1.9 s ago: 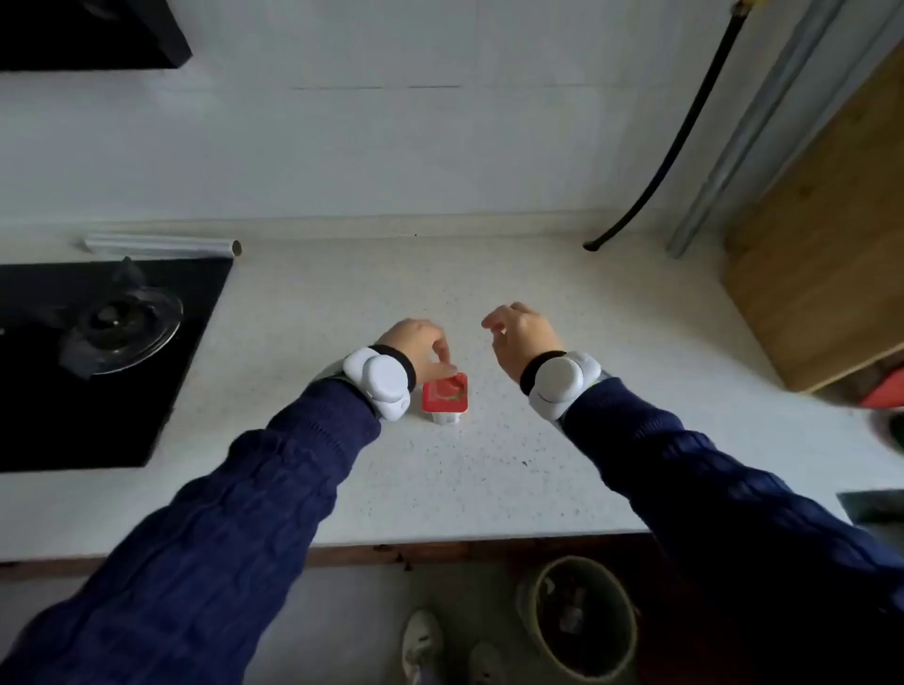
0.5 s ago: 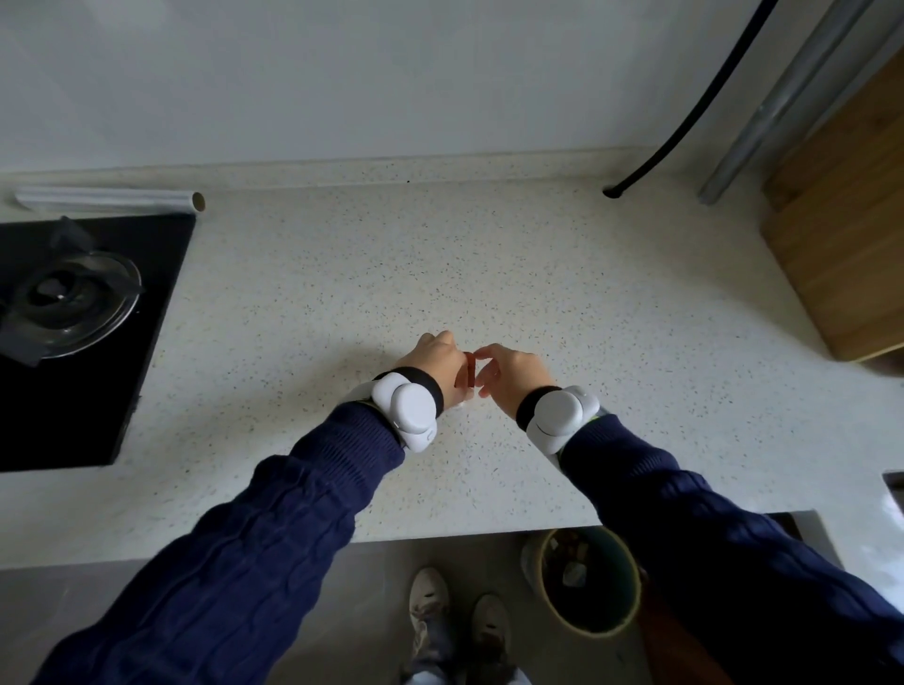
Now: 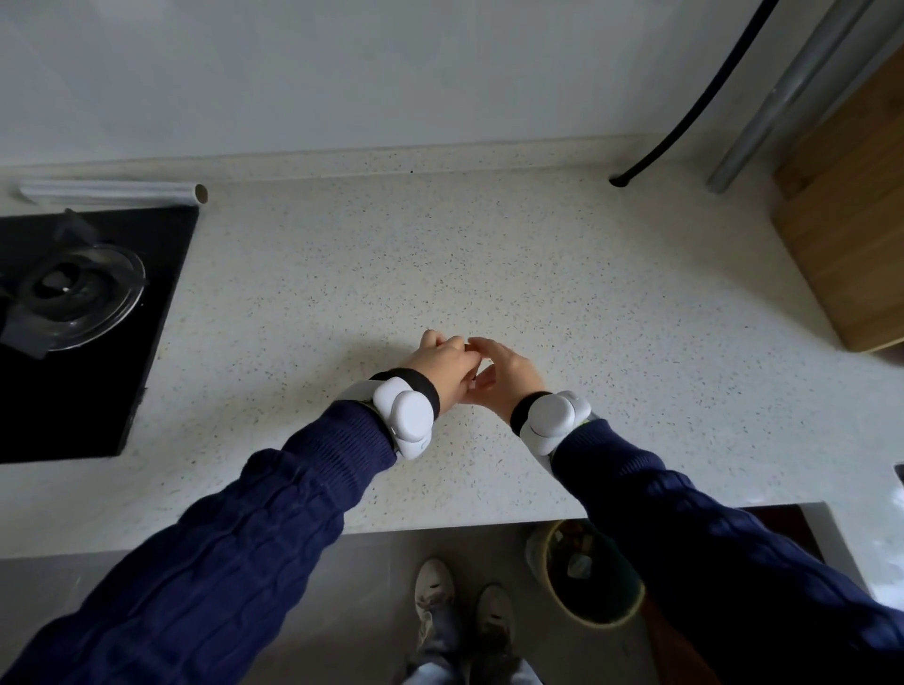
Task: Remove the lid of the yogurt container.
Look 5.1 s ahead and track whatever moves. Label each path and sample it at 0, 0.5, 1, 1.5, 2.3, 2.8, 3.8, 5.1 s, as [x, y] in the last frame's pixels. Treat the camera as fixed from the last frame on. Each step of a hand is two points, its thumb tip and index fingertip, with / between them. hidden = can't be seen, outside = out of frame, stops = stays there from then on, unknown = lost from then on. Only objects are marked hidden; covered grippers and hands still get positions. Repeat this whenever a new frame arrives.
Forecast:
small white yogurt cup: [473, 373] [470, 373] [473, 374] [474, 372] [453, 370] stops
left hand: [463, 371]/[465, 370] [464, 367]/[462, 368] [455, 375]/[456, 370] [466, 375]/[461, 373] [432, 348]/[433, 355] [431, 337]/[423, 345] [424, 379]/[420, 374] [418, 326]/[413, 326]
right hand: [454, 393]/[466, 341] [453, 391]/[465, 346] [454, 395]/[469, 349] [463, 393]/[469, 350] [451, 398]/[467, 347] [448, 397]/[467, 341] [452, 394]/[461, 341] [453, 391]/[456, 361]

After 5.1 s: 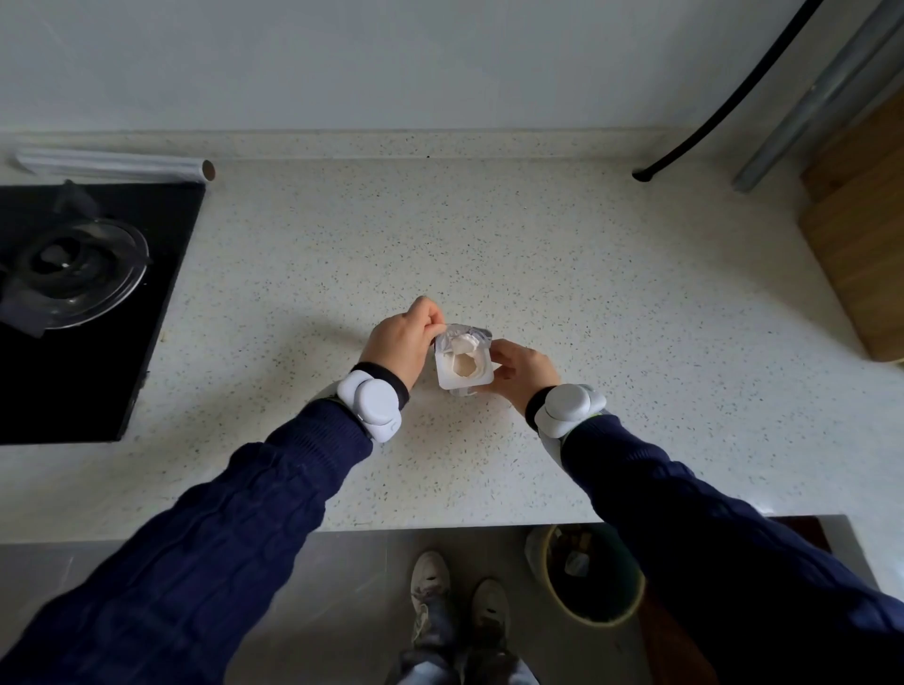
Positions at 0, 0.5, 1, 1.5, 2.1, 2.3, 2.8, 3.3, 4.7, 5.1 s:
red foil yogurt lid: [463, 338] [462, 348] [454, 344] [446, 356] [446, 357] [452, 355] [455, 361] [457, 359] [455, 352] [455, 361]
left hand: [437, 319]/[431, 319] [447, 360]/[443, 346] [436, 355]/[429, 355] [434, 361]/[425, 363] [446, 373]/[434, 373] [444, 370]/[434, 373] [456, 393]/[445, 384] [455, 383]/[445, 385] [439, 376]/[433, 366] [449, 387]/[436, 372]
right hand: [470, 388]/[473, 357] [468, 389]/[471, 354] [475, 381]/[468, 346] [493, 382]/[499, 365] [461, 393]/[457, 400] [457, 392]/[449, 404] [458, 389]/[454, 401] [464, 393]/[452, 403] [458, 388]/[474, 390] [461, 387]/[477, 391]

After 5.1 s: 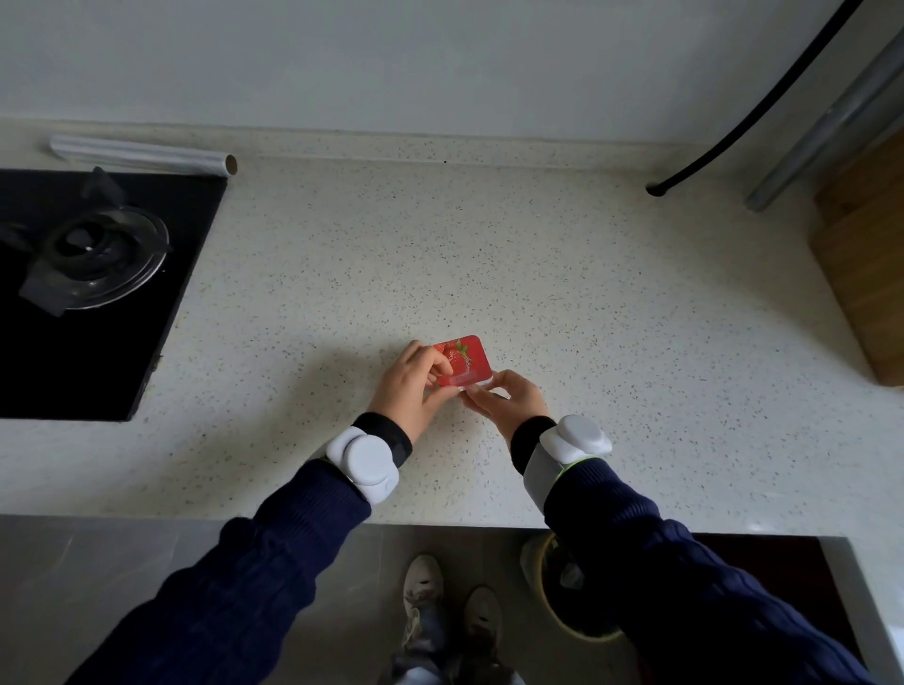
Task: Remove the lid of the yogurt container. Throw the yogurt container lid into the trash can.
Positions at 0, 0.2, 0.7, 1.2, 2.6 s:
small white yogurt cup: [472, 381] [471, 380] [462, 369] stops
red foil yogurt lid: [462, 360] [462, 359] [458, 347] [452, 322] [503, 316]
left hand: [454, 386]/[443, 371] [450, 387]/[440, 378] [431, 359]/[426, 360] [424, 313]/[422, 316] [474, 312]/[478, 312]
right hand: [467, 387]/[482, 391] [467, 386]/[480, 390] [466, 384]/[480, 388] [464, 385]/[481, 390] [548, 348]/[527, 350]

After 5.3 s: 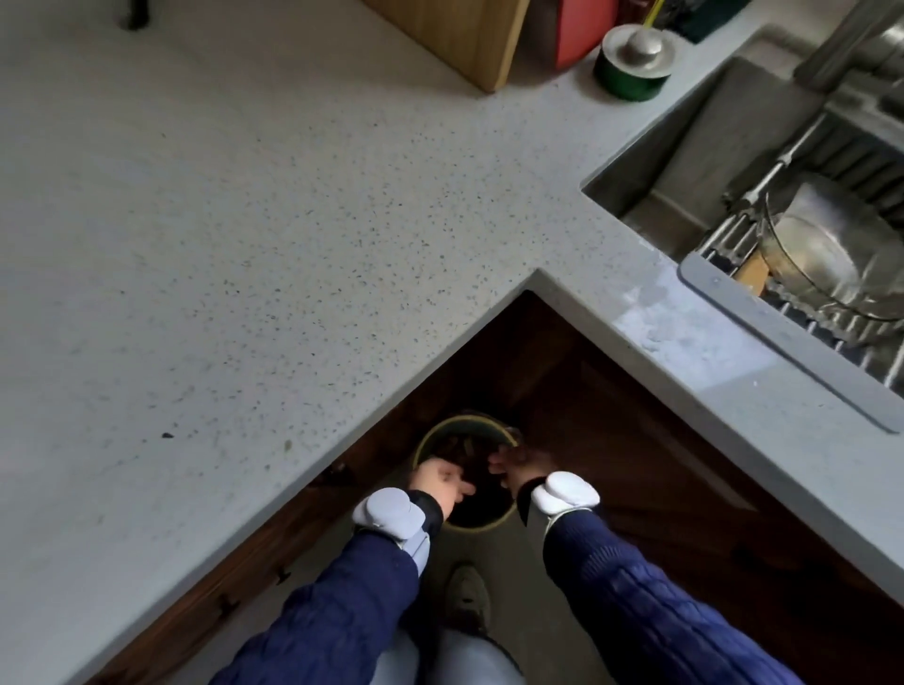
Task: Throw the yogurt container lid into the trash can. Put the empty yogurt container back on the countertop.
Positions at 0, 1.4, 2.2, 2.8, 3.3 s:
left hand: [451, 480]/[461, 476] outside outside outside outside
right hand: [504, 458]/[492, 460] outside outside outside outside

